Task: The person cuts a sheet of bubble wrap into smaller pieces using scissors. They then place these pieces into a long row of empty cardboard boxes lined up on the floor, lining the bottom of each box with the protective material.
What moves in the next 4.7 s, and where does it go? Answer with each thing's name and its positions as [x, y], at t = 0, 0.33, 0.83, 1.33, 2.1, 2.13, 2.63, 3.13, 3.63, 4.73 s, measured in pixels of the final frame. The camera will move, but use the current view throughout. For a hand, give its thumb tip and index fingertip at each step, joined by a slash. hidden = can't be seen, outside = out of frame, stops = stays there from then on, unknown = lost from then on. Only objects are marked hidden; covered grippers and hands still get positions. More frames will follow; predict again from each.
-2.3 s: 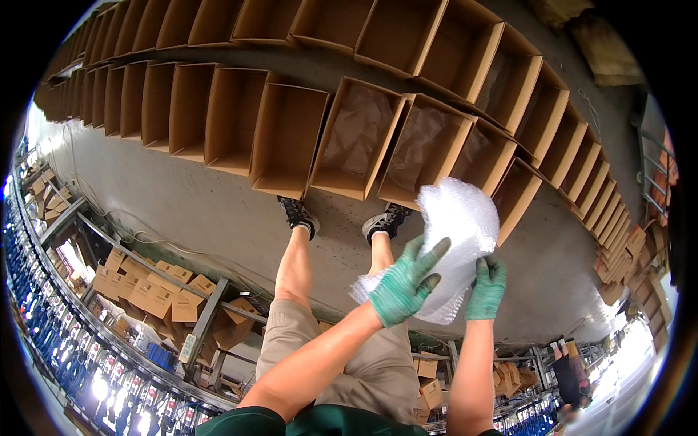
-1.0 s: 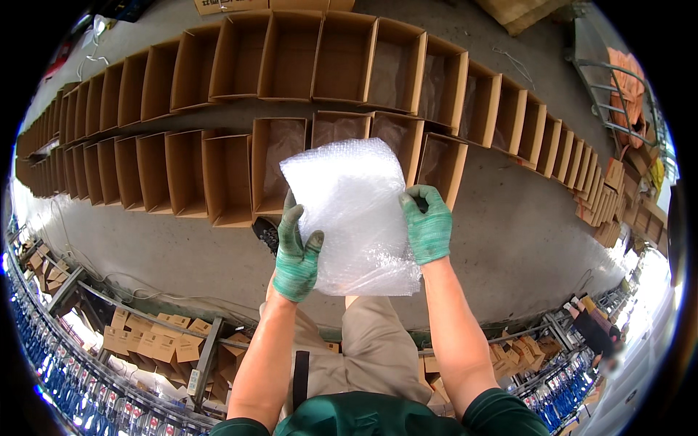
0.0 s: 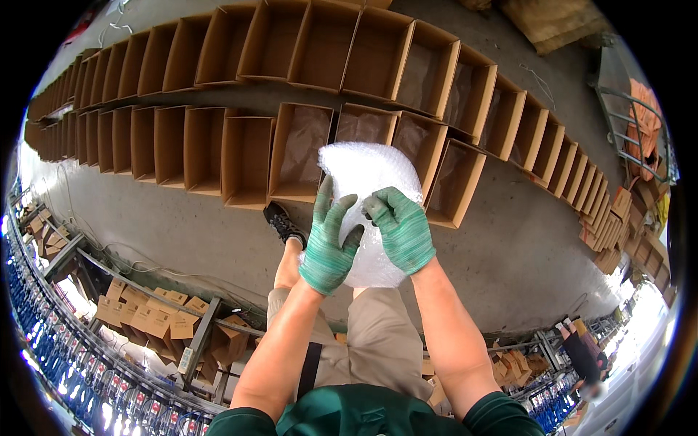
stack of bubble wrap sheets: [369, 202] [371, 203] [369, 200] [358, 218] [316, 245] [314, 245] [291, 268] [269, 233] [309, 236] [379, 243]
bubble wrap sheet: hidden hidden hidden hidden [363, 204] [362, 207] [319, 216] [309, 197] [347, 230] [350, 180]
left hand: [360, 233]/[356, 199] [357, 219]/[355, 209] [363, 217]/[352, 208] [324, 212]/[312, 192] [304, 251]/[309, 220] [301, 252]/[308, 223] [283, 258]/[287, 222] [256, 232]/[263, 216] [295, 241]/[315, 230] [378, 217]/[377, 201]
right hand: [367, 204]/[366, 206] [369, 204]/[367, 206] [376, 209]/[388, 198] [430, 220]/[433, 211] [292, 253]/[301, 227] [297, 251]/[308, 222] [323, 214]/[344, 169] [348, 189]/[349, 152] [366, 185]/[362, 157] [366, 141]/[369, 115]

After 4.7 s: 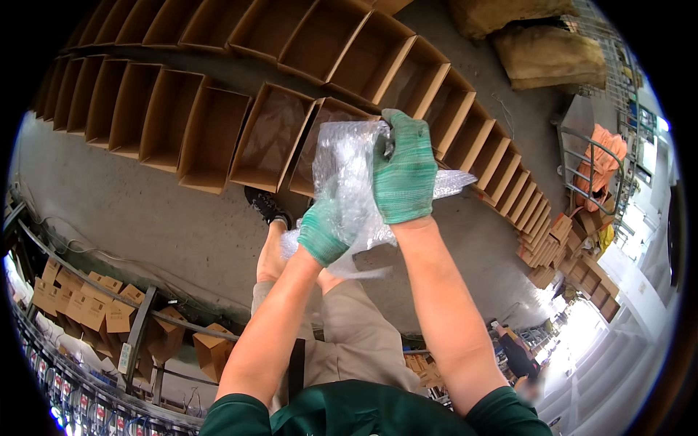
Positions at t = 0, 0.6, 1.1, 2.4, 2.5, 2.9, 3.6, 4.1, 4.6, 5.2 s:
stack of bubble wrap sheets: [354, 240] [355, 221] [380, 248] [376, 207] [378, 199] [372, 188] [362, 155] [339, 136] [352, 154] [342, 146]
bubble wrap sheet: [354, 174] [299, 143] [345, 155] [385, 67] [380, 64] [369, 80] [354, 78] [348, 69] stops
left hand: [357, 215]/[356, 199] [350, 207]/[350, 193] [369, 229]/[371, 215] [375, 198]/[377, 190] [377, 196]/[379, 187] [371, 191]/[373, 182] [345, 169]/[343, 160] [323, 147]/[320, 141] [319, 157]/[329, 157] [313, 151]/[324, 151]
right hand: [379, 139]/[389, 115] [350, 149]/[349, 141] [409, 172]/[400, 141] [386, 36]/[385, 28] [384, 32]/[383, 24] [374, 33]/[377, 27] [356, 69]/[355, 60] [381, 116]/[369, 107] [352, 117]/[350, 90] [375, 144]/[351, 122]

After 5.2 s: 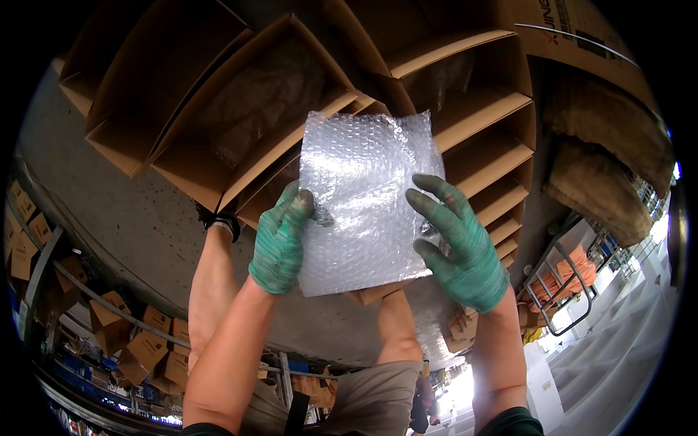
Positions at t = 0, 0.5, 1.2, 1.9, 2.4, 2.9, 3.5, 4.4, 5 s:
stack of bubble wrap sheets: [362, 207] [356, 214] [361, 217] [356, 227] [360, 240] [352, 224] [336, 192] [125, 296] [62, 320]
bubble wrap sheet: hidden [395, 174] [510, 80] [427, 37] [400, 31] [388, 27] [416, 6] stops
left hand: [307, 194]/[325, 190] [329, 204]/[332, 213] [342, 222]/[334, 224] [349, 240]/[341, 238] [363, 259]/[353, 255] [359, 252]/[351, 247] [310, 225]/[303, 202] [94, 360]/[50, 242] [39, 288]/[41, 214]
right hand: [422, 246]/[414, 193] [432, 242]/[432, 213] [576, 87]/[554, 55] [466, 15]/[471, 8] [431, 3]/outside [396, 3]/outside outside [218, 303]/[271, 245] [105, 389]/[141, 358]

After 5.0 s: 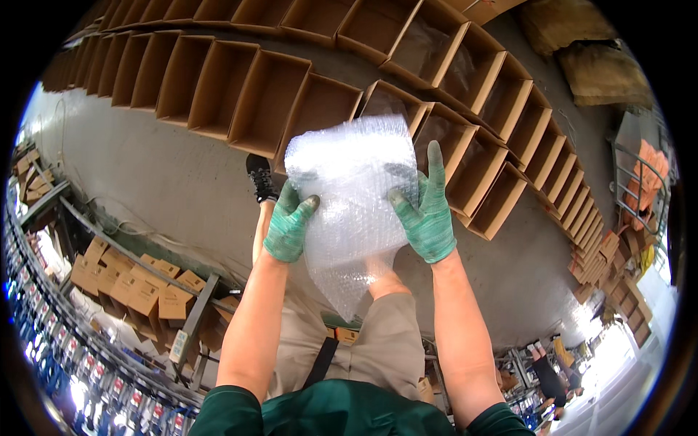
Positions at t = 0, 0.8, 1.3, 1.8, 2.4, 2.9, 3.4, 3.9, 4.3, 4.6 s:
stack of bubble wrap sheets: [351, 196] [266, 147] [276, 144] [287, 138] [281, 168] [275, 176] [214, 179] [183, 216] [194, 201] [194, 191]
bubble wrap sheet: hidden hidden hidden hidden [300, 120] [300, 131] [291, 173] [338, 155] [332, 150] [329, 130]
left hand: [318, 202]/[312, 174] [251, 160]/[253, 146] [274, 175]/[274, 153] [268, 169]/[273, 145] [271, 179]/[283, 166] [277, 181]/[282, 154] [200, 186]/[191, 173] [178, 232]/[169, 221] [185, 219]/[176, 207] [179, 210]/[170, 200]
right hand: [391, 195]/[419, 150] [305, 149]/[334, 124] [274, 150]/[288, 157] [306, 151]/[314, 153] [278, 167]/[282, 139] [290, 177]/[286, 154] [307, 150]/[305, 137] [337, 105]/[336, 100] [340, 95]/[341, 90] [327, 126]/[329, 111]

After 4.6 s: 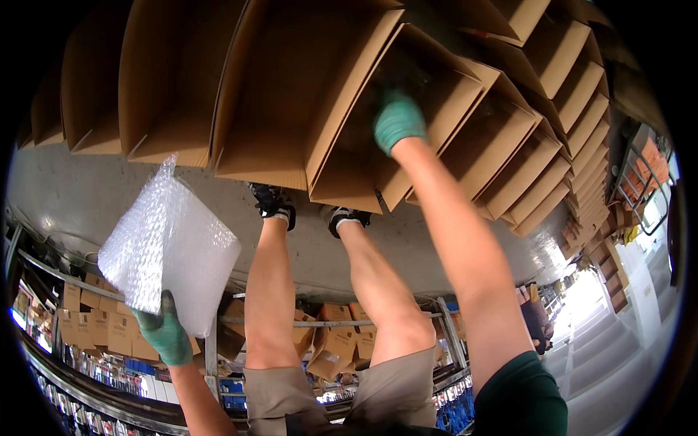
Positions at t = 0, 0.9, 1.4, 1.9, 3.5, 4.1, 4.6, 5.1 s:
stack of bubble wrap sheets: [172, 251] [346, 221] [339, 227] [345, 211] [132, 249] [145, 227] [113, 228] [162, 186]
bubble wrap sheet: hidden [352, 113] [416, 129] [405, 133] [324, 112] [319, 95] [311, 80] [308, 35]
left hand: [166, 296]/[143, 281] [329, 248]/[271, 177] [274, 215]/[307, 199] [305, 227]/[316, 191] [108, 271]/[110, 268] [127, 251]/[126, 246] [99, 277]/[103, 271] [112, 255]/[119, 237]
right hand: [375, 103]/[376, 77] [415, 148]/[422, 114] [415, 192]/[401, 158] [405, 146]/[403, 120] [296, 53]/[290, 10] [326, 12]/outside [303, 73]/[301, 54] [261, 80]/[263, 82]

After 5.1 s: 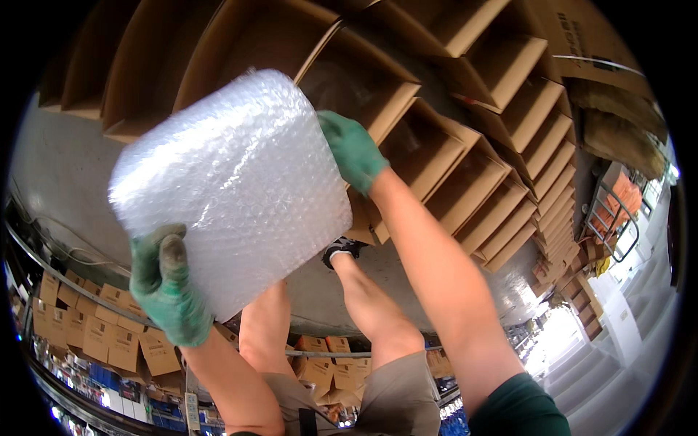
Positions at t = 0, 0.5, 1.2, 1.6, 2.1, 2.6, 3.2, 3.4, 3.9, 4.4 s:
stack of bubble wrap sheets: [234, 191] [398, 278] [450, 352] [415, 290] [340, 263] [349, 219] [442, 254] [405, 297] [87, 420] hidden
left hand: [174, 240]/[174, 227] [386, 347]/[244, 233] [413, 373]/[418, 341] [347, 276]/[334, 193] [228, 178]/[248, 149] [200, 223]/[257, 180] [306, 194]/[353, 145] [310, 273]/[299, 222] unknown
right hand: [309, 124]/[302, 125] [424, 292]/[459, 233] [498, 306]/[505, 302] [494, 296]/[497, 257] [463, 326]/[434, 282] [461, 303]/[416, 285] [492, 323]/[460, 296] [481, 344]/[438, 290] outside unknown

